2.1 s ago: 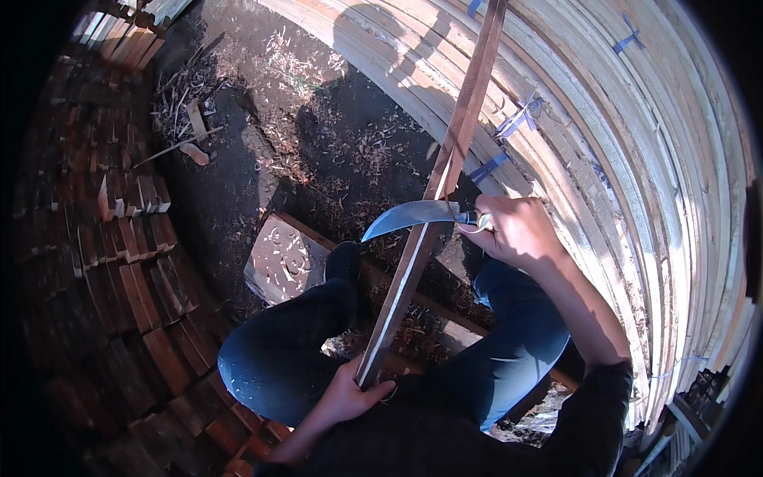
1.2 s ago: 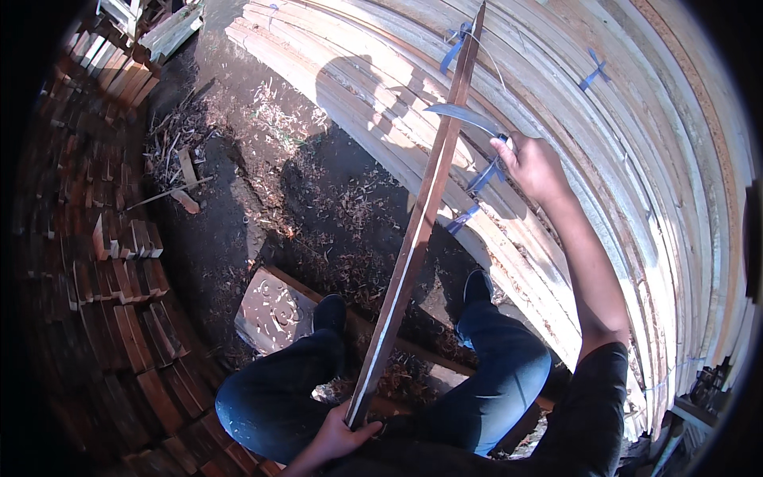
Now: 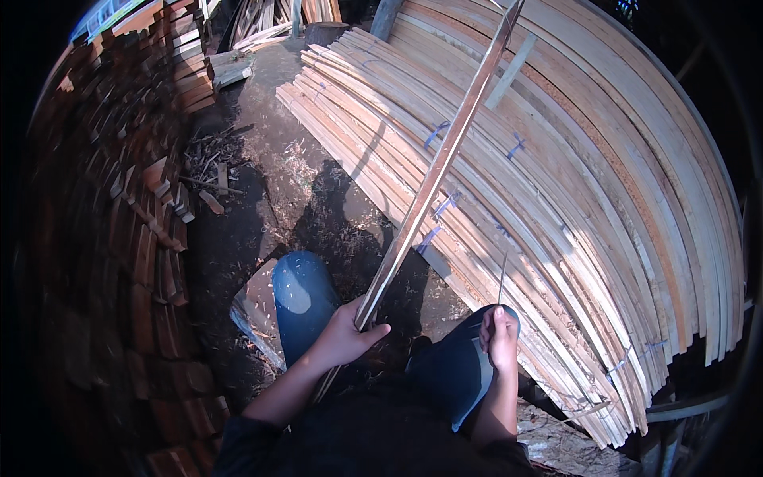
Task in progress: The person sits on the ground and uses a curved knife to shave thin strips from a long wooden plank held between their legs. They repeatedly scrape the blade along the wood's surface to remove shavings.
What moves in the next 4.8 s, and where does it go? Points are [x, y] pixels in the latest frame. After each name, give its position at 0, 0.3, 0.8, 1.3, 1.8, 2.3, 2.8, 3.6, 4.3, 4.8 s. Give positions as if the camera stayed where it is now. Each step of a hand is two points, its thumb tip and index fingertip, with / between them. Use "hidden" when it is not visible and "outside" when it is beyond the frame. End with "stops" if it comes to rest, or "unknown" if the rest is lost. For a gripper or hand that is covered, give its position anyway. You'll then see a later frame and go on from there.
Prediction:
long pointed brown wooden plank: [420, 209] [414, 215] [399, 250] [402, 262] [392, 276] [376, 308] [368, 309] [358, 316] [352, 320] [351, 325]
curved knife with wooden handle: [501, 292] [502, 292] [475, 284] [459, 290] [436, 294] [416, 294] [398, 305] [377, 294] [360, 302] [360, 301]
left hand: [388, 332]/[380, 310] [372, 361]/[356, 348] [388, 328]/[380, 316] [405, 301]/[395, 294] [374, 326]/[355, 286] [333, 404]/[314, 395] [324, 397]/[312, 391] [327, 384]/[313, 393] stops
right hand: [500, 306]/[486, 327] [503, 307]/[491, 328] [477, 301]/[467, 319] [451, 311]/[454, 317] [438, 318]/[434, 314] [429, 314]/[419, 310] [408, 330]/[412, 320] [390, 314]/[400, 312] [377, 318]/[395, 317] [378, 317]/[398, 316]

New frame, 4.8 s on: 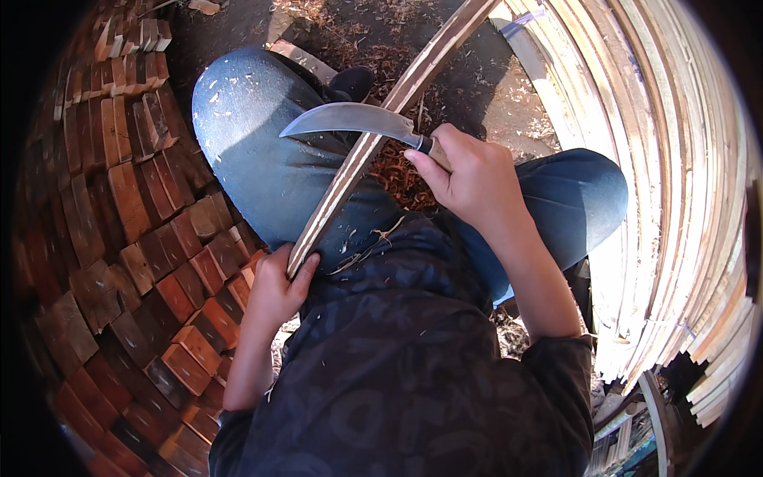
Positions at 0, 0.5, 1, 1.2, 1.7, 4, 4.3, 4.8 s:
long pointed brown wooden plank: [370, 145] [373, 135] [375, 135] [377, 135] [377, 129] [373, 117] stops
curved knife with wooden handle: [376, 120] [407, 74] [398, 83] [392, 104] [466, 46] [416, 109] [435, 111] [425, 115]
left hand: [316, 256]/[299, 267] [316, 257]/[300, 268] [317, 256]/[301, 268] [317, 255]/[301, 267] [319, 252]/[304, 265] [303, 236]/[310, 269] [320, 267]/[310, 265] [322, 274]/[310, 265]
right hand: [408, 156]/[449, 158] [434, 119]/[466, 130] [426, 123]/[467, 130] [422, 138]/[461, 141] [483, 87]/[508, 112] [451, 150]/[453, 130] [466, 155]/[463, 134] [464, 150]/[449, 134]

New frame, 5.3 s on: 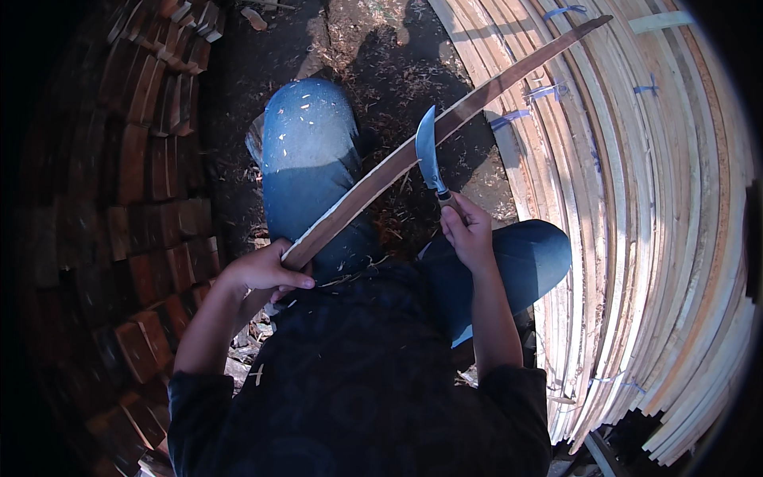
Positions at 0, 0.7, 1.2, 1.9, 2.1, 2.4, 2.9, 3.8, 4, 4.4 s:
long pointed brown wooden plank: [387, 173] [387, 172] [375, 181] [362, 200] [340, 194] [324, 194] [385, 183] [462, 120] [426, 167] [398, 155]
curved knife with wooden handle: [430, 171] [451, 158] [401, 184] [456, 170] [459, 175] [443, 155] [360, 220] [443, 184] [465, 163] [469, 168]
left hand: [313, 287]/[301, 279] [312, 289]/[301, 278] [311, 285]/[304, 279] [280, 306]/[263, 296] [253, 298]/[239, 284] [243, 299]/[231, 278] [274, 304]/[267, 287] [337, 264]/[318, 214] [313, 292]/[290, 247] [293, 287]/[266, 275]
right hand: [451, 202]/[441, 189] [439, 214]/[435, 196] [426, 226]/[424, 207] [459, 210]/[455, 195] [456, 219]/[452, 200] [432, 224]/[430, 196] [398, 264]/[396, 235] [452, 231]/[456, 207] [468, 214]/[469, 192] [477, 211]/[478, 190]

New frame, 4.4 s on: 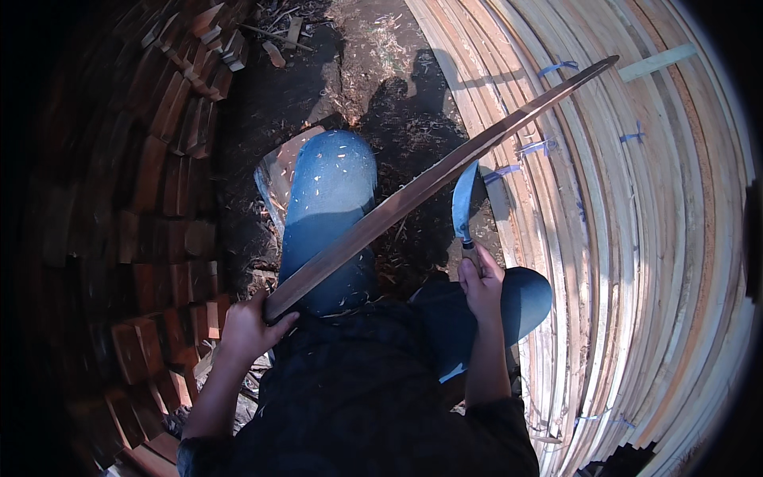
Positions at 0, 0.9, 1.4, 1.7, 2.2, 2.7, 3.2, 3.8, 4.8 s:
long pointed brown wooden plank: [399, 205] [414, 187] [414, 193] [413, 194] [407, 197] [406, 196] [409, 192] [400, 198] [397, 199]
curved knife with wooden handle: [461, 219] [459, 177] [461, 179] [486, 165] [517, 159] [505, 157] [503, 162] [420, 203] [435, 195]
left hand: [295, 315]/[270, 302] [291, 285]/[281, 266] [290, 287]/[280, 270] [290, 288]/[281, 269] [288, 287]/[278, 265] stops
right hand: [467, 258]/[468, 239] [483, 209]/[479, 192] [489, 211]/[486, 193] [490, 210]/[491, 192] [503, 201]/[504, 195] [491, 205]/[493, 194] [478, 215]/[484, 198] [460, 232]/[460, 213] [465, 227]/[468, 205]

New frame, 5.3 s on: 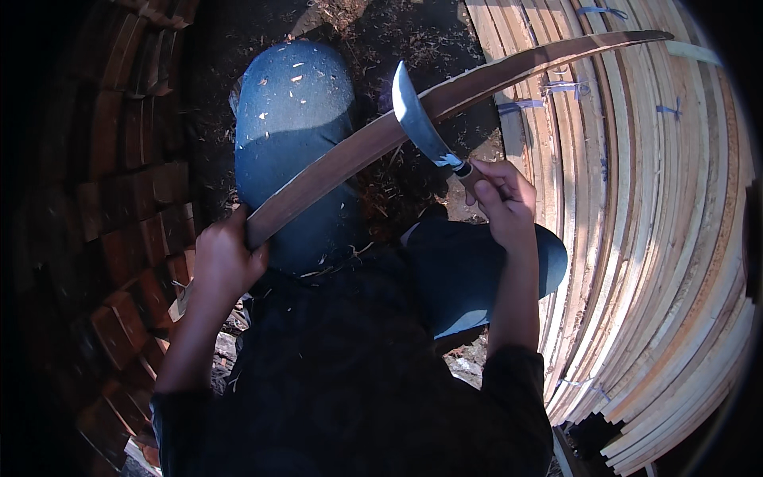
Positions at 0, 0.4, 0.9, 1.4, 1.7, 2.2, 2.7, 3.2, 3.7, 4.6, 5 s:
curved knife with wooden handle: [426, 136] [411, 140] [428, 130] [466, 130] [484, 122] [521, 113] [543, 123] [552, 120] [503, 111] [420, 134] [441, 120]
right hand: [490, 177]/[492, 153] [471, 181]/[474, 165] [458, 188]/[472, 167] [486, 190]/[502, 169] [490, 184]/[505, 164] [483, 184]/[494, 160] [490, 179]/[512, 159] [492, 180]/[507, 155] [472, 191]/[480, 164] [465, 182]/[472, 154] [477, 176]/[485, 152]

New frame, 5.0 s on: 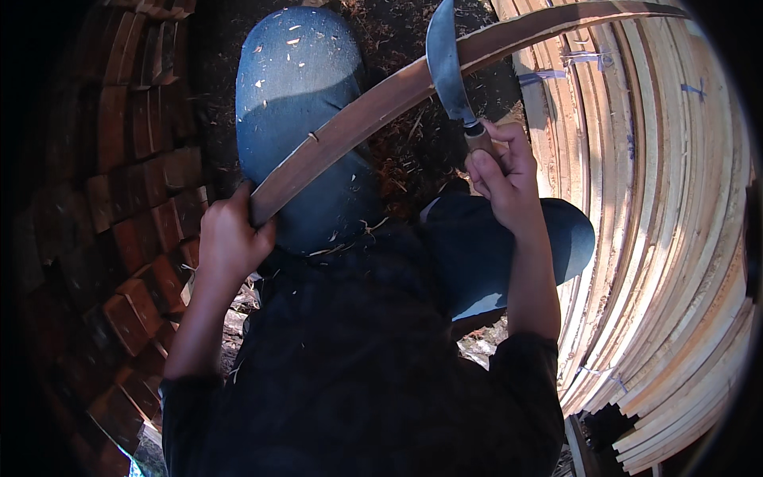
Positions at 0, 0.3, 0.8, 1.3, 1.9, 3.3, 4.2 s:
long pointed brown wooden plank: [384, 104] [380, 113] [389, 108] [387, 110] [390, 106] [378, 122] [404, 97]
curved knife with wooden handle: [453, 89] [423, 119] [486, 90] [549, 70] [445, 97] [391, 148] [517, 149]
left hand: [265, 220]/[252, 189] [260, 223]/[249, 189] [264, 223]/[250, 190] [265, 223]/[252, 192] [266, 221]/[254, 194] [269, 220]/[257, 196] [250, 252]/[230, 225]
right hand: [495, 149]/[503, 123] [483, 157]/[492, 130] [506, 148]/[517, 125] [509, 144]/[519, 118] [469, 167]/[480, 139] [461, 172]/[471, 144] [496, 198]/[515, 177]

